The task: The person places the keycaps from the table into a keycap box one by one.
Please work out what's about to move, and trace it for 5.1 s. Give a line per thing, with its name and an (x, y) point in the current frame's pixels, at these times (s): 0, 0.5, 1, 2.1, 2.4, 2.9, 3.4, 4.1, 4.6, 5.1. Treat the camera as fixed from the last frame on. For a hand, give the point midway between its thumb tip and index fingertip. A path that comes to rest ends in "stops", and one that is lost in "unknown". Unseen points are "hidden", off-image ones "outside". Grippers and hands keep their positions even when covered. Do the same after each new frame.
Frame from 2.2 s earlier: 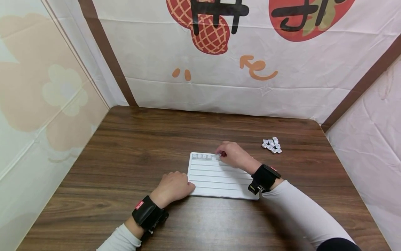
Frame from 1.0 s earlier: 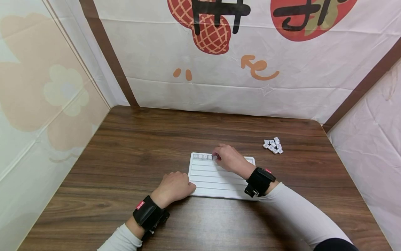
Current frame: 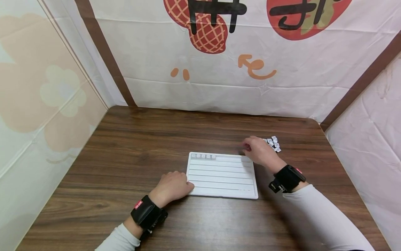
small white keycap: (275, 141) hidden hidden (274, 138) (267, 132) (243, 140) (227, 149) (220, 156) stops
right hand: (234, 148) (253, 142) (265, 136) (265, 136) (258, 131) (233, 140) (218, 150) (212, 156) stops

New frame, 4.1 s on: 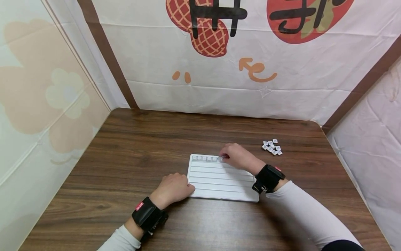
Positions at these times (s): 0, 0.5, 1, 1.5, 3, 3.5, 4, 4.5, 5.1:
small white keycap: (272, 146) (272, 146) (272, 146) (272, 146) hidden hidden (272, 144) (271, 144) (256, 137)
right hand: (213, 158) (212, 159) (212, 160) (209, 160) (252, 142) (260, 146) (262, 146) (260, 144) (247, 138)

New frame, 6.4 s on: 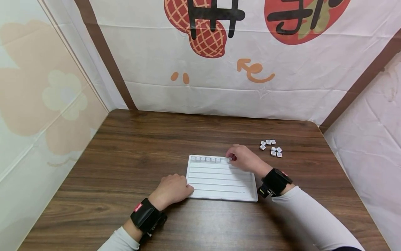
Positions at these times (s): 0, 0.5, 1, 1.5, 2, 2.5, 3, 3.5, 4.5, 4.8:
small white keycap: (273, 142) (273, 142) (273, 142) (273, 142) (273, 142) (273, 142) (273, 142) (273, 142) (272, 140) (266, 137)
right hand: (221, 160) (217, 161) (215, 161) (214, 161) (220, 158) (234, 153) (254, 145) (263, 141) (262, 139) (256, 137)

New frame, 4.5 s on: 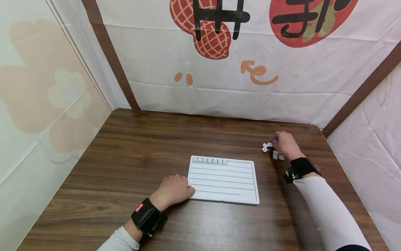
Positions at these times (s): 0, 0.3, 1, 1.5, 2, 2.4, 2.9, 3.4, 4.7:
small white keycap: (274, 142) (269, 139) (252, 144) (241, 154) (236, 159) (233, 162) (231, 162) stops
right hand: (265, 141) (259, 139) (242, 145) (233, 155) (228, 161) (226, 162) (223, 163) (221, 162) (260, 144)

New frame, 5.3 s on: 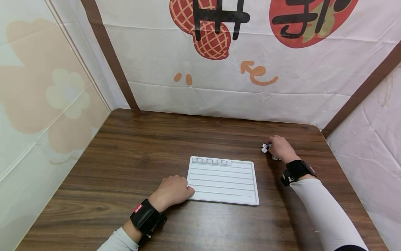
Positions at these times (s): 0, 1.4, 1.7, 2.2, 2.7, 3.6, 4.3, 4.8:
small white keycap: (270, 145) (247, 151) (244, 156) (238, 162) (235, 163) stops
right hand: (260, 145) (239, 151) (236, 156) (230, 162) (229, 163) (231, 158) (252, 143) (252, 143)

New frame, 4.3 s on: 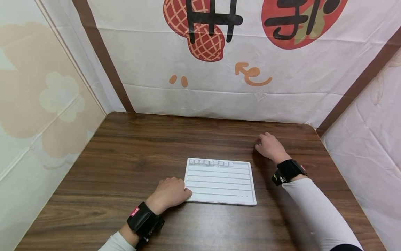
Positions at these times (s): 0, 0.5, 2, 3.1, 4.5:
small white keycap: hidden hidden (245, 151) (239, 162) (235, 164)
right hand: (248, 144) (248, 143) (237, 152) (229, 163) (225, 166)

